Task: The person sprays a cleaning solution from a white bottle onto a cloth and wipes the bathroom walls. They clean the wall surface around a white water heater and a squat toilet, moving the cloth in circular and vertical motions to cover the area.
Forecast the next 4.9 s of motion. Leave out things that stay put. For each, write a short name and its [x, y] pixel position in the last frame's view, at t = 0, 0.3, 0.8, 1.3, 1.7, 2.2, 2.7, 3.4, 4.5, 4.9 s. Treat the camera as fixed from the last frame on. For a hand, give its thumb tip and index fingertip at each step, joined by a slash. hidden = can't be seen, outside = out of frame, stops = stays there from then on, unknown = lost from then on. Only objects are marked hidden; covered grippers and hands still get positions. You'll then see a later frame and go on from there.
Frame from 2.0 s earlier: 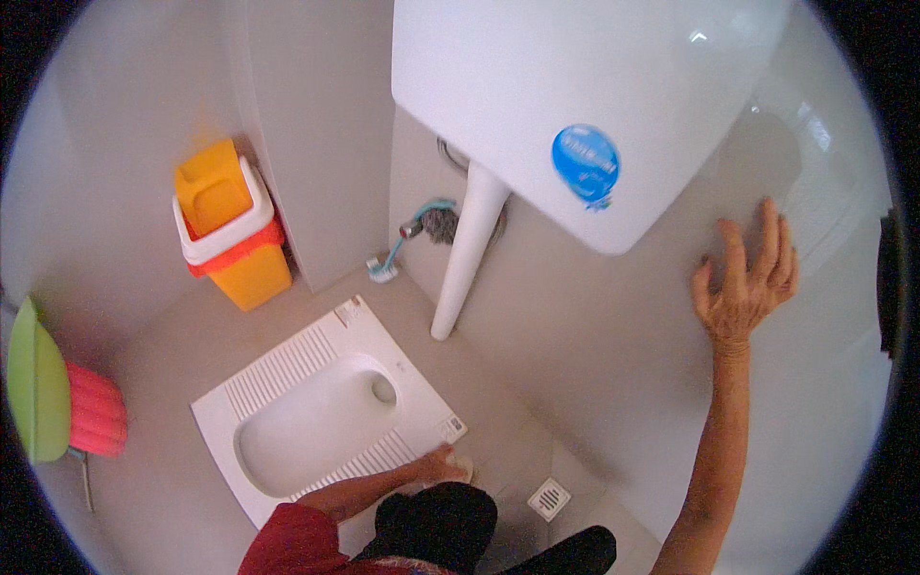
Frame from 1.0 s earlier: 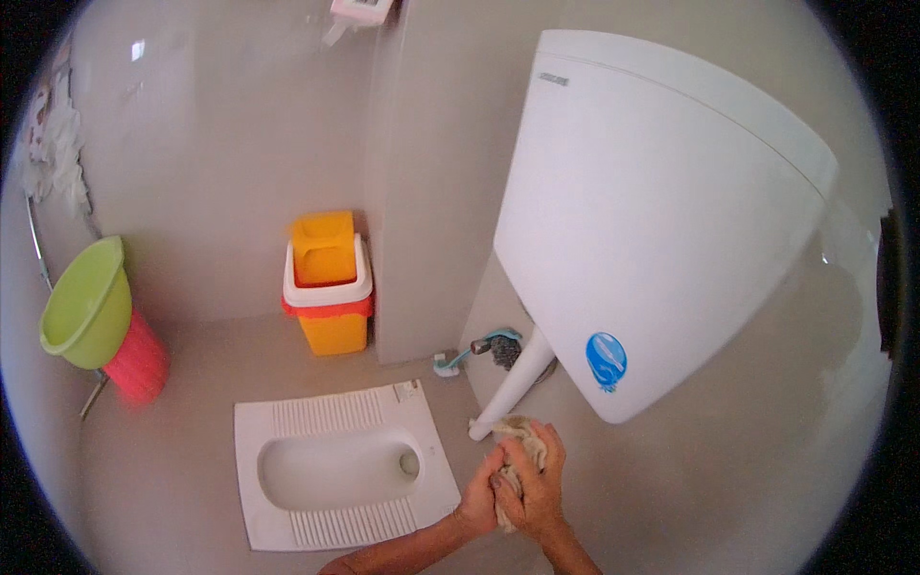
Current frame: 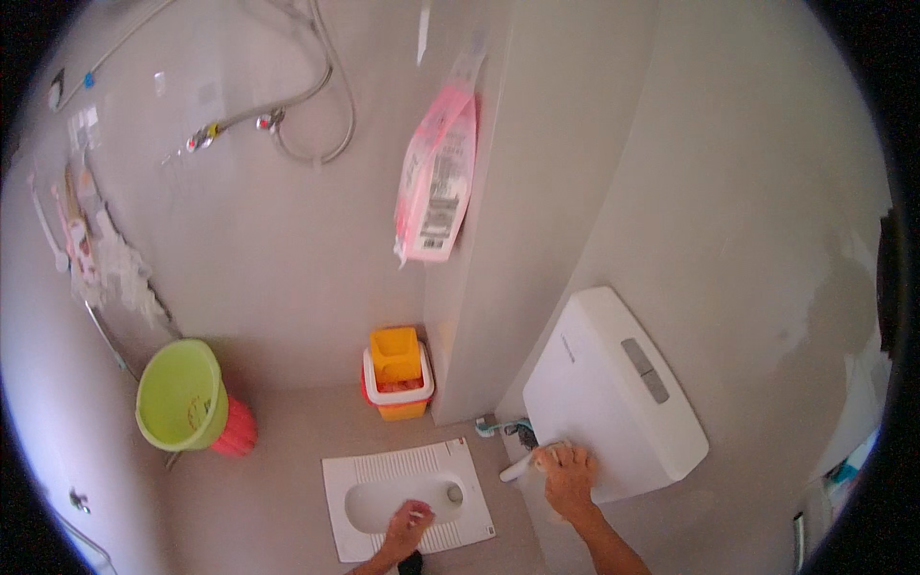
beige cleaning cloth: [561, 463] [586, 297] [553, 91] [551, 44] outside [618, 55] [559, 221] [563, 229] [580, 52] [504, 226]
left hand: [433, 516]/[427, 508] [431, 326]/[408, 294] [502, 74]/[475, 31] [506, 84]/[472, 39] [509, 90]/[473, 42] [506, 84]/[473, 41] [512, 80]/[475, 41] [516, 72]/[476, 32] [510, 79]/[478, 35] [519, 73]/[485, 27]
right hand: [550, 471]/[543, 449] [592, 315]/[617, 268] [527, 128]/[544, 88] [527, 69]/[545, 42] outside [591, 69]/[618, 53] [564, 207]/[582, 213] [553, 224]/[570, 226] [545, 81]/[563, 54] [478, 246]/[490, 217]

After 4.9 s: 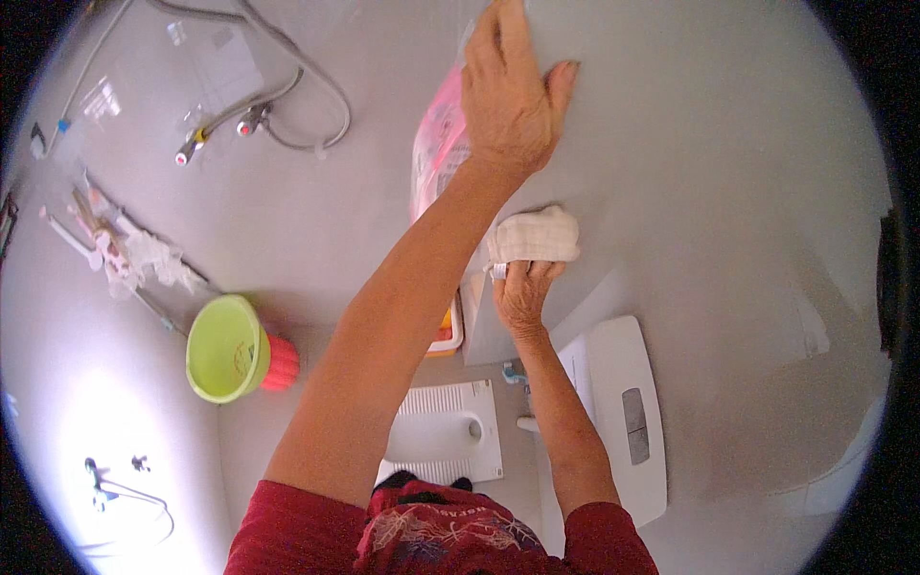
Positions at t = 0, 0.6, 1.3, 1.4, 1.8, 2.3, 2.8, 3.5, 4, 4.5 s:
beige cleaning cloth: [533, 239] [538, 213] [565, 18] [562, 25] [552, 10] [550, 9] outside outside [550, 54] outside
left hand: [562, 69]/outside [560, 77]/[509, 5] [543, 165]/[515, 89] [557, 182]/[528, 102] [568, 179]/[516, 93] [570, 182]/[520, 97] [583, 189]/[537, 107] [580, 189]/[529, 100] [569, 187]/[535, 108] [579, 192]/[547, 113]
right hand: [501, 256]/[517, 228] [504, 243]/[512, 218] [509, 52]/[514, 14] [507, 70]/[515, 33] [504, 19]/outside [506, 26]/[509, 10] outside outside [522, 94]/[522, 61] outside

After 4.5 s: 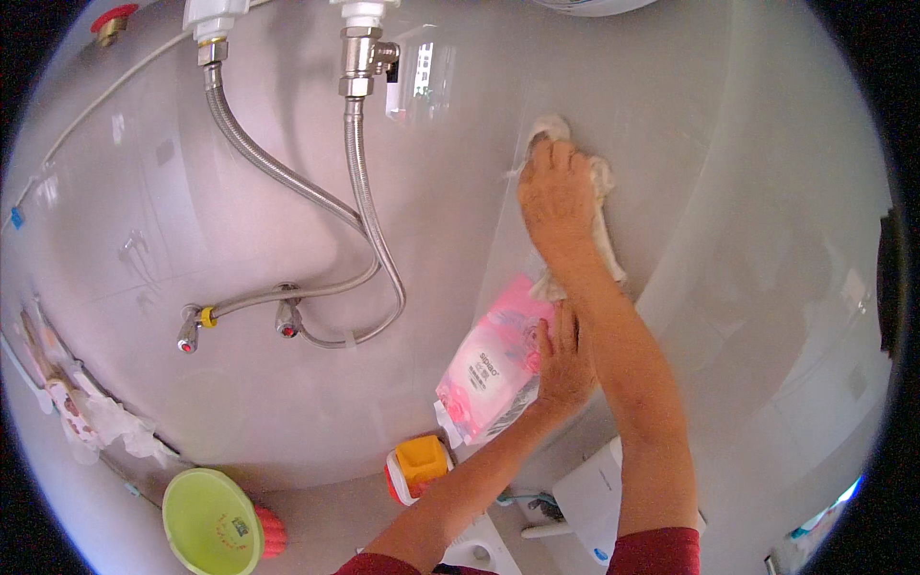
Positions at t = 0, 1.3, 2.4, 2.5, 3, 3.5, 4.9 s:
beige cleaning cloth: [575, 194] [666, 275] [584, 396] [572, 415] [521, 448] [549, 410] [517, 440]
left hand: [604, 360]/[586, 310] [599, 359]/[573, 303] [587, 347]/[555, 297] [590, 349]/[557, 296] [585, 349]/[552, 298] [594, 349]/[562, 297] [447, 453]/[436, 437]
right hand: [535, 189]/[539, 161] [672, 267]/[696, 247] [590, 392]/[608, 380] [576, 414]/[593, 406] [529, 440]/[539, 432] [520, 427]/[552, 405] [496, 447]/[498, 431]

